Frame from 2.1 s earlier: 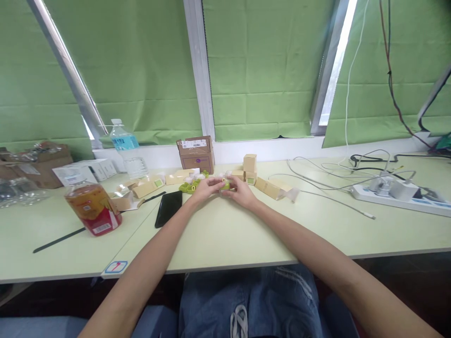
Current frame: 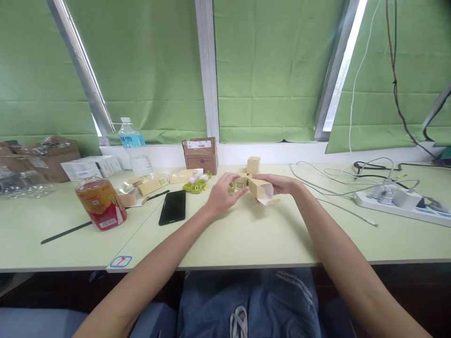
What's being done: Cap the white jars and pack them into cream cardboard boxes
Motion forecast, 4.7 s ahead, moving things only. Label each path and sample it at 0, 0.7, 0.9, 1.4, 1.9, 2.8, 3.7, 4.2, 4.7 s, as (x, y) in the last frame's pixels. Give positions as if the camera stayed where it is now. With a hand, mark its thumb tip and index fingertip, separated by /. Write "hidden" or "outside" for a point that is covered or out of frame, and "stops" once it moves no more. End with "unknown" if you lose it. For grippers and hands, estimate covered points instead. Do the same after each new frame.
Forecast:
small white jar with green cap: (231, 190) (231, 190) (231, 190) (231, 190) (231, 190) hidden hidden (229, 188) (231, 172)
cream cardboard box: (259, 190) (239, 181) (241, 184) (246, 185) (245, 192) (246, 193) (244, 192) (205, 173) (219, 183)
left hand: (247, 189)/(242, 178) (248, 187)/(239, 167) (244, 183)/(236, 161) (249, 195)/(239, 165) (228, 167)/(226, 165) (236, 177)/(237, 175) (240, 176)/(237, 174) (203, 172)/(210, 171) (213, 176)/(219, 184)
right hand: (252, 177)/(252, 185) (236, 174)/(237, 172) (245, 169)/(238, 174) (242, 170)/(234, 177) (237, 175)/(233, 182) (238, 176)/(235, 185) (239, 169)/(232, 180) (226, 196)/(225, 182) (230, 175)/(231, 169)

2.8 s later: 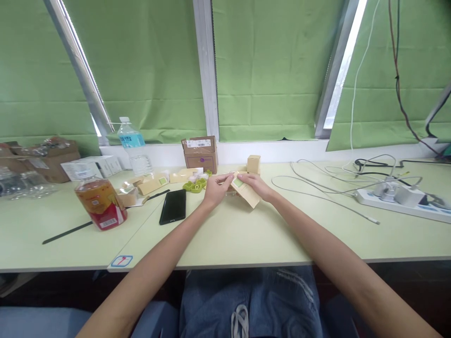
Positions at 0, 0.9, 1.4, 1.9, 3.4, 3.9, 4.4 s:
small white jar with green cap: hidden hidden (228, 187) (230, 171) (235, 171) stops
cream cardboard box: (246, 192) (243, 190) (205, 172) (219, 182) (219, 182) (219, 184) (221, 185)
left hand: (236, 176)/(236, 174) (239, 175)/(236, 173) (202, 171)/(210, 170) (213, 175)/(219, 183) (216, 176)/(222, 182) stops
right hand: (238, 175)/(235, 183) (238, 167)/(232, 179) (226, 195)/(225, 181) (229, 174)/(231, 168) (231, 175)/(233, 167) (231, 180)/(234, 173) (230, 177)/(238, 173)

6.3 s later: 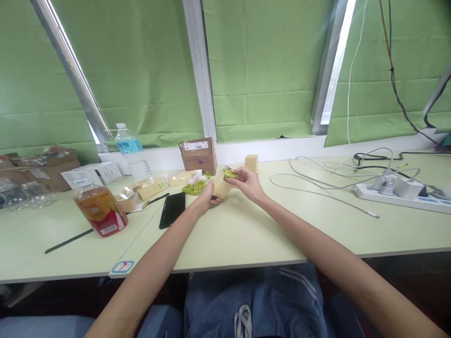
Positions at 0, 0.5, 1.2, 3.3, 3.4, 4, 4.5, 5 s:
cream cardboard box: (222, 186) (223, 182) (225, 183) (223, 188) (223, 188) (222, 189) (246, 165) (264, 177)
right hand: (227, 179)/(231, 175) (232, 172)/(232, 171) (233, 174)/(234, 172) (226, 182)/(221, 178) (228, 179)/(222, 176) (226, 187)/(219, 180) (245, 166)/(246, 155) (264, 180)/(267, 171)

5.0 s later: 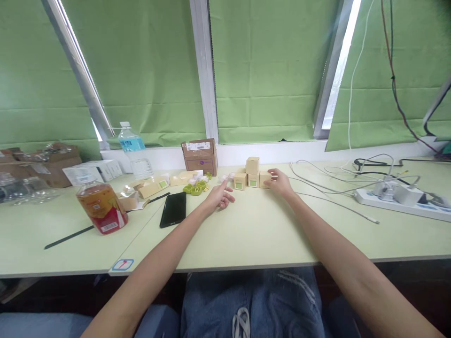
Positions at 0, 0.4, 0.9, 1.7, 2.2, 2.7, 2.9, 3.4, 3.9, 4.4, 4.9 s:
green jar cap: hidden (197, 190) (197, 190) (195, 190) hidden hidden hidden hidden hidden (238, 188) (236, 188)
left hand: (229, 180)/(231, 192) (241, 193)/(242, 189) (243, 186)/(244, 186) (212, 187)/(208, 185) unknown
right hand: (265, 182)/(268, 173) (260, 182)/(269, 183) (258, 186)/(257, 185) (249, 191)/(246, 192) (249, 191)/(246, 192) (249, 191)/(246, 192) (249, 191)/(246, 192) (246, 191)/(243, 191) (244, 195)/(239, 193) (248, 189)/(247, 192) (248, 192)/(246, 192)

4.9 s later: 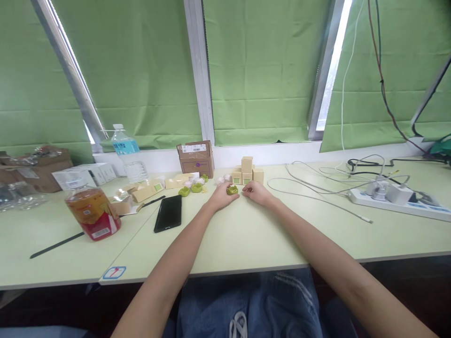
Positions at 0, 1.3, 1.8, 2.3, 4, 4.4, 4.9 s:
green jar cap: (232, 190) (225, 181) (249, 195) (249, 194) hidden (242, 194) (234, 193)
left hand: (237, 196)/(235, 185) (234, 178)/(231, 176) (239, 190)/(239, 186) (212, 189)/(215, 189) (257, 193)/(254, 183) (249, 199)/(245, 185) (239, 197)/(235, 183)
right hand: (244, 194)/(242, 194) (242, 181)/(240, 185) (249, 181)/(252, 190) (248, 188)/(247, 191) (242, 184)/(245, 184) (245, 184)/(243, 184) (240, 185)/(237, 188)

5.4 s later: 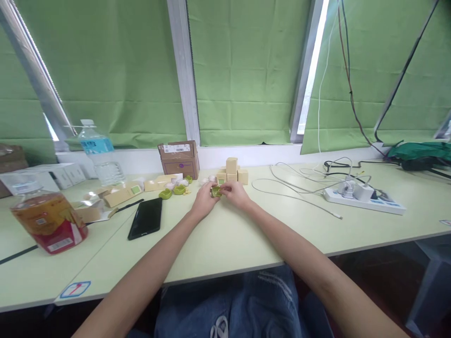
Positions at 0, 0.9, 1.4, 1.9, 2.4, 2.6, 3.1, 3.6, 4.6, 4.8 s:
black smartphone: (146, 218) (146, 218) (146, 218) (146, 218) (146, 218) (146, 218) (146, 218) (150, 215) (166, 229) (170, 233)
white charging cable: (307, 202) (307, 202) (307, 202) (307, 202) (307, 202) (307, 202) (307, 202) (307, 202) (256, 204) (249, 209)
left hand: (218, 198)/(219, 186) (220, 199)/(223, 191) (221, 199)/(225, 191) (220, 200)/(227, 190) (221, 198)/(223, 190) (221, 200)/(224, 189) (224, 201)/(223, 193) (162, 223)/(134, 220) unknown
right hand: (220, 192)/(218, 192) (222, 194)/(220, 199) (224, 196)/(222, 201) (223, 196)/(221, 201) (218, 195)/(215, 195) (220, 196)/(217, 195) (220, 187)/(221, 194) (313, 204)/(318, 206) (252, 245)/(244, 251) (223, 249)/(218, 253)

